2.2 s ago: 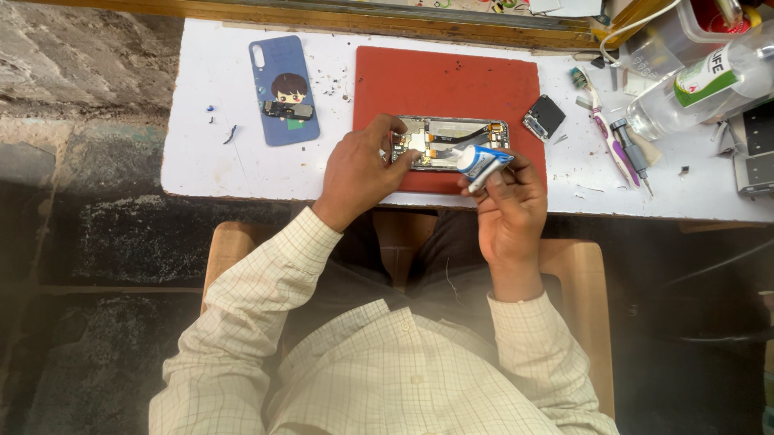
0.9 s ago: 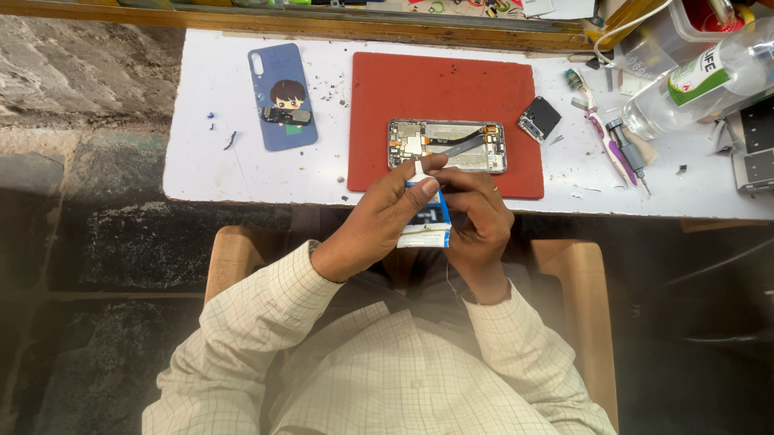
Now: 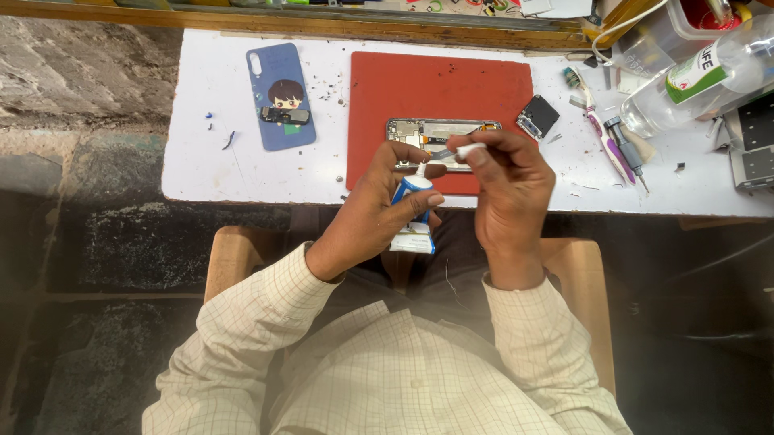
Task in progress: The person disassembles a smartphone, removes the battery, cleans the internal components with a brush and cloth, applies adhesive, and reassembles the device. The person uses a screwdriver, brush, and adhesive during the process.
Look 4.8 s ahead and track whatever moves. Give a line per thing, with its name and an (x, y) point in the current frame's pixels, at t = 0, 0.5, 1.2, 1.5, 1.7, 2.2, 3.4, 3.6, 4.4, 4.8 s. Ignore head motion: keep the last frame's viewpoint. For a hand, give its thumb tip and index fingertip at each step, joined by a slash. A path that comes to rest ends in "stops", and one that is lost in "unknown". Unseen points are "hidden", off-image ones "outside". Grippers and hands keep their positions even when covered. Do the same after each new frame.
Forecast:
blue and white glue tube: (414, 211) (415, 218) (414, 222) (413, 224) (408, 225) (405, 225) hidden hidden hidden hidden
small white tube cap: (469, 151) (449, 152) (444, 158) (437, 166) (434, 184) (431, 203) hidden hidden hidden hidden
left hand: (436, 192)/(422, 163) (442, 203)/(432, 173) (443, 209)/(433, 184) (442, 209)/(422, 184) (439, 219)/(427, 161) (437, 234)/(428, 128) (399, 185)/(395, 116) (399, 182)/(397, 114) (396, 175)/(394, 111) (396, 176)/(394, 111)
right hand: (476, 155)/(482, 138) (456, 153)/(457, 136) (448, 161)/(445, 141) (447, 169)/(439, 149) (441, 183)/(435, 173) (437, 189)/(454, 205) (647, 20)/outside (499, 130)/(494, 114) (435, 170)/(416, 159) (439, 171)/(423, 157)

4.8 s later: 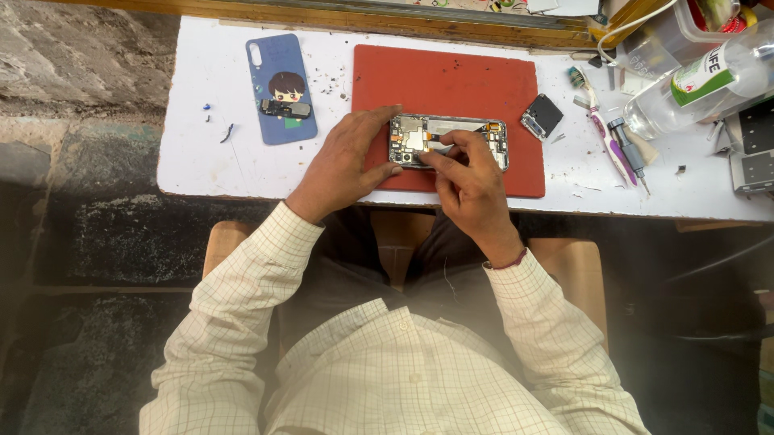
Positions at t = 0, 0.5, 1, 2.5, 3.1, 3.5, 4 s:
left hand: (397, 173)/(396, 108) (398, 172)/(396, 107) (398, 173)/(396, 108) (398, 172)/(396, 109) (412, 158)/(405, 106) (414, 149)/(405, 108) (414, 149)/(407, 108)

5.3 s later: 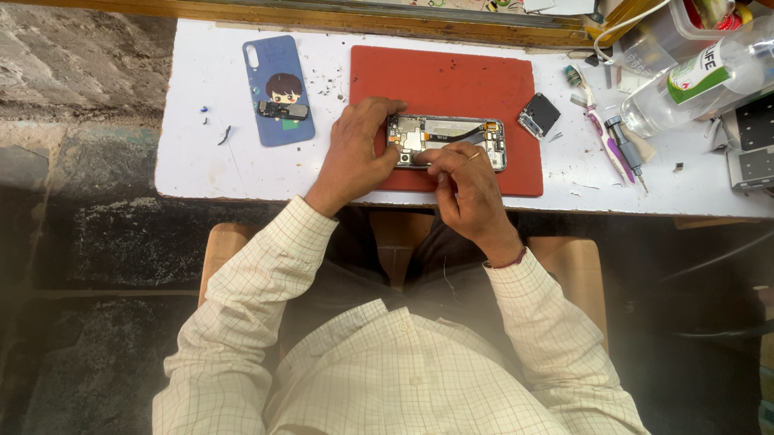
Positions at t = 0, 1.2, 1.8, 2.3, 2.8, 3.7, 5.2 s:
black motherboard cover plate: (539, 115) (539, 115) (539, 115) (539, 115) (540, 113) (408, 138) (467, 85)
left hand: (392, 150)/(401, 108) (389, 150)/(400, 108) (389, 150)/(399, 107) (394, 170)/(395, 99) (398, 170)/(403, 104) (391, 167)/(399, 108) (399, 176)/(400, 103)
right hand: (442, 173)/(432, 168) (442, 181)/(422, 167) (443, 177)/(425, 160) (450, 168)/(452, 160) (535, 137)/(560, 107) (420, 163)/(416, 131) (544, 120)/(547, 108)

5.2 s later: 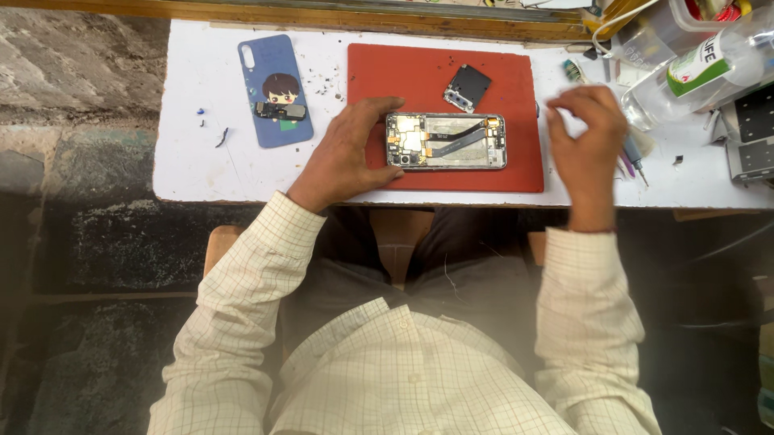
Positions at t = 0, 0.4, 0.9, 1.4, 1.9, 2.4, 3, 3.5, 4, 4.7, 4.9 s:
left hand: (398, 176)/(398, 103) (399, 180)/(396, 94) (409, 176)/(393, 98) (414, 178)/(403, 107) (412, 176)/(404, 109) stops
right hand: (543, 117)/(546, 105) (566, 172)/(556, 149) (557, 188)/(558, 184) (422, 149)/(425, 142) (413, 150)/(414, 144) (412, 150)/(412, 144) (412, 150)/(412, 144) (416, 155)/(415, 150) (415, 155)/(413, 149) (412, 151)/(412, 146) (411, 149)/(411, 143)

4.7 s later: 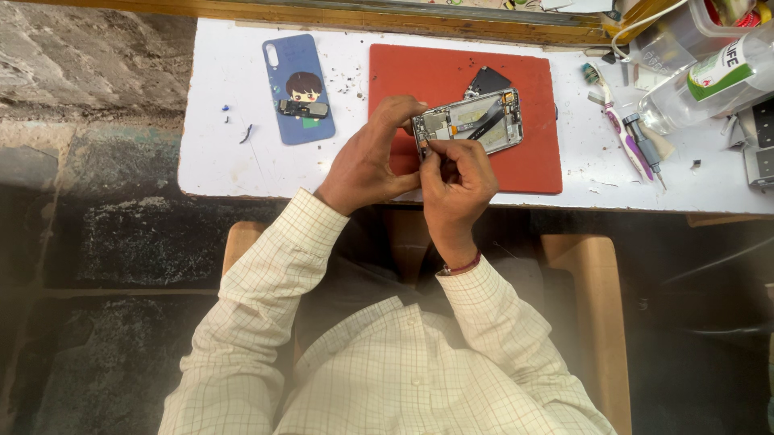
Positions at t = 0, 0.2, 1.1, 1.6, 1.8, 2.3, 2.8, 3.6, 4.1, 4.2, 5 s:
opened smartphone body: (467, 127) (468, 127) (463, 136) (465, 145) stops
black motherboard cover plate: (487, 81) (487, 81) (487, 81) (487, 81) (487, 87) (487, 88) (430, 140) stops
tiny silver metal strip: (426, 145) (426, 144) hidden hidden hidden (592, 126) stops
left hand: (429, 174)/(424, 105) (428, 172)/(424, 105) (420, 174)/(408, 99) (417, 177)/(413, 108) (416, 175)/(414, 110) (418, 179)/(417, 106) (400, 145)/(410, 111) (421, 157)/(417, 121) (422, 157)/(418, 129) (421, 156)/(417, 131) (420, 165)/(418, 137)
right hand: (431, 150)/(431, 145) (430, 147)/(430, 142) (575, 120)/(579, 118) (527, 116)/(544, 101) (480, 114)/(495, 88) (473, 114)/(490, 83) (435, 169)/(429, 137) (438, 165)/(429, 140) (440, 161)/(430, 140) stops

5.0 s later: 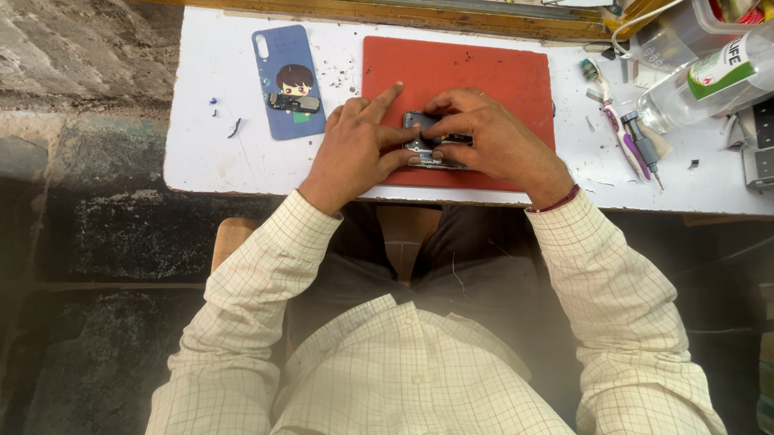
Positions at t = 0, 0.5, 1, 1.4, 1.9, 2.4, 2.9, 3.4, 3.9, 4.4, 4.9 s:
opened smartphone body: (460, 141) (460, 143) (466, 149) (468, 157) (466, 156) (466, 148) stops
left hand: (414, 162)/(413, 133) (415, 161)/(415, 134) (416, 160)/(404, 118) (422, 158)/(417, 141) (419, 137)/(425, 123) (428, 139)/(427, 112) (423, 176)/(420, 108) (423, 171)/(415, 111) (412, 141)/(412, 110) stops
right hand: (439, 156)/(426, 134) (435, 156)/(424, 108) (436, 153)/(429, 109) (442, 135)/(445, 119) (434, 142)/(443, 130) (448, 127)/(450, 120) (434, 119)/(433, 112) (592, 106)/(595, 95) (650, 145)/(658, 136) (700, 150)/(714, 141) (643, 153)/(649, 145)

